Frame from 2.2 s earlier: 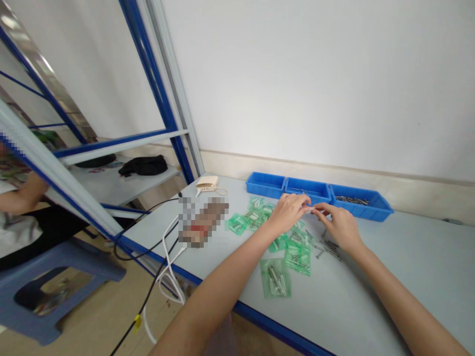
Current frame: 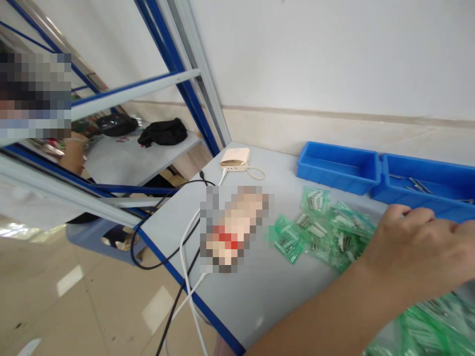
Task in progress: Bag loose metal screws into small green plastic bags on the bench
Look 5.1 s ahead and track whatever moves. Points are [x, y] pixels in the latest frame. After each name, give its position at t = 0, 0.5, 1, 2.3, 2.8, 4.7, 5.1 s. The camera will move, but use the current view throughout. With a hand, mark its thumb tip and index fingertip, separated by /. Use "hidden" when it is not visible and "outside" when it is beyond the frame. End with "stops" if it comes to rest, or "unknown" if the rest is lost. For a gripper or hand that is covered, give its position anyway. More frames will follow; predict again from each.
black cable: [142, 222] [142, 222] [142, 222] [142, 222] [142, 222] [146, 210] [142, 211]
white charging cable: [189, 292] [189, 292] [189, 292] [206, 299] [206, 305] [202, 305] [202, 305]
left hand: outside/[467, 244] outside/[463, 241] outside/[462, 238] [207, 290]/[199, 273] [200, 289]/[198, 286] [213, 175]/[213, 177] [225, 173]/[229, 172]

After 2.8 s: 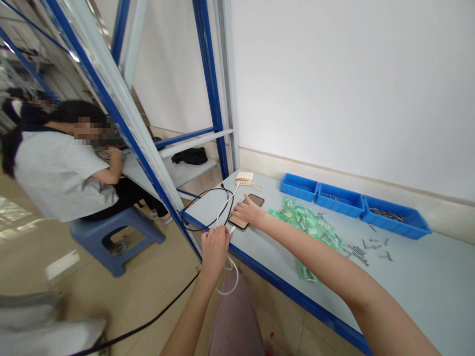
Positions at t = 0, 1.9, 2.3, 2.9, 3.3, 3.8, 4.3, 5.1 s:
black cable: [187, 208] [192, 199] [190, 199] stops
white charging cable: [226, 255] [227, 236] stops
left hand: [230, 234]/[228, 235] [231, 185]/[230, 187] [239, 185]/[240, 185] [242, 187]/[240, 190] [242, 186]/[240, 189] [241, 188]/[241, 190] [241, 186]/[240, 192] [242, 191]/[241, 191]
right hand: [239, 215]/[234, 215] [249, 185]/[239, 178] [245, 185]/[244, 180] [246, 188]/[248, 174] stops

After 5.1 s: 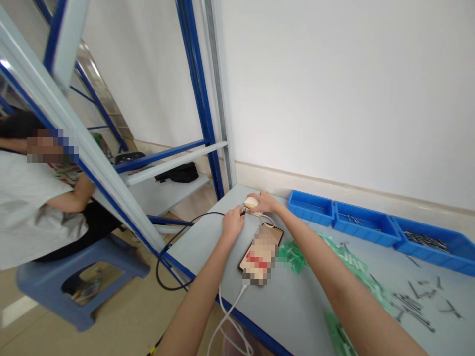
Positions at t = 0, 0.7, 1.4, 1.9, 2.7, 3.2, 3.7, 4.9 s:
cream power bank: [251, 203] [249, 203] [262, 199] [259, 202] stops
black cable: [174, 236] [177, 232] [214, 234] [219, 259] stops
left hand: [242, 216]/[242, 216] [242, 213]/[242, 211] [275, 203]/[269, 198] [390, 252]/[388, 254] [405, 271]/[405, 266] [410, 261]/[405, 269] [409, 261]/[406, 263] [401, 262]/[393, 268]
right hand: [248, 211]/[249, 195] [248, 213]/[248, 196] [399, 287]/[380, 268] [395, 278]/[390, 276] [421, 262]/[404, 253] [414, 264]/[402, 260] [415, 266]/[403, 264] [411, 270]/[400, 268]

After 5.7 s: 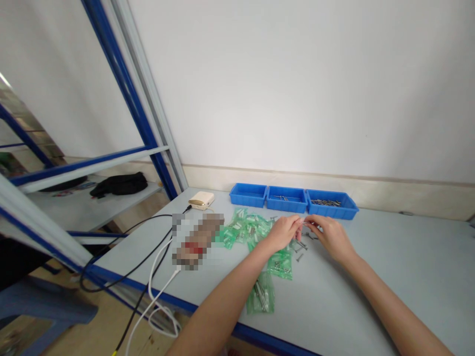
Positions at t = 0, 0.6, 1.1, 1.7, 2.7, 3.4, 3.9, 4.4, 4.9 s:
metal screw: [304, 221] [303, 220] [302, 217] [284, 198] hidden hidden hidden hidden hidden
left hand: [303, 221]/[304, 233] [302, 219]/[301, 228] [301, 219]/[301, 225] [285, 194]/[284, 208] [301, 228]/[301, 228] [301, 224]/[299, 227] [301, 226]/[302, 225] [300, 226]/[302, 228] [301, 225]/[297, 229]

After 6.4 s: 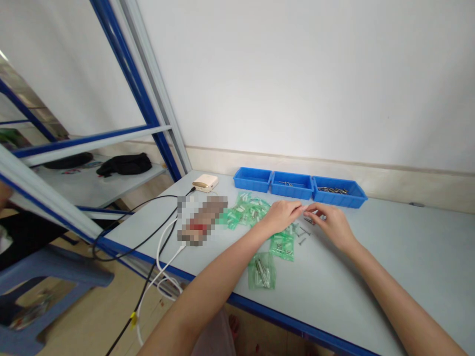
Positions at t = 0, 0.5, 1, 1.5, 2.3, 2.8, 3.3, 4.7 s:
metal screw: [304, 209] [292, 190] hidden hidden hidden hidden hidden hidden
left hand: [305, 208]/[300, 215] [295, 190]/[291, 203] [297, 187]/[293, 183] [302, 213]/[303, 212] [300, 207]/[297, 210] [298, 204]/[294, 212] [301, 205]/[295, 216] [303, 206]/[296, 216]

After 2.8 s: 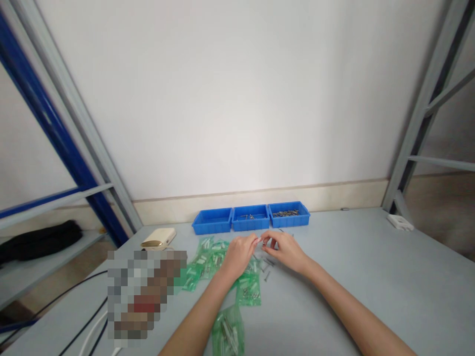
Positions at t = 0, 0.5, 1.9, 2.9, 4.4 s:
metal screw: [260, 240] [261, 240] [262, 240] [261, 239] [247, 211]
left hand: [258, 240]/[257, 248] [259, 240]/[257, 253] [261, 241]/[259, 252] [258, 239]/[260, 249] [249, 211]/[250, 224]
right hand: [264, 247]/[260, 243] [264, 246]/[260, 243] [266, 240]/[263, 242] [264, 245]/[261, 238] [279, 249]/[280, 248]

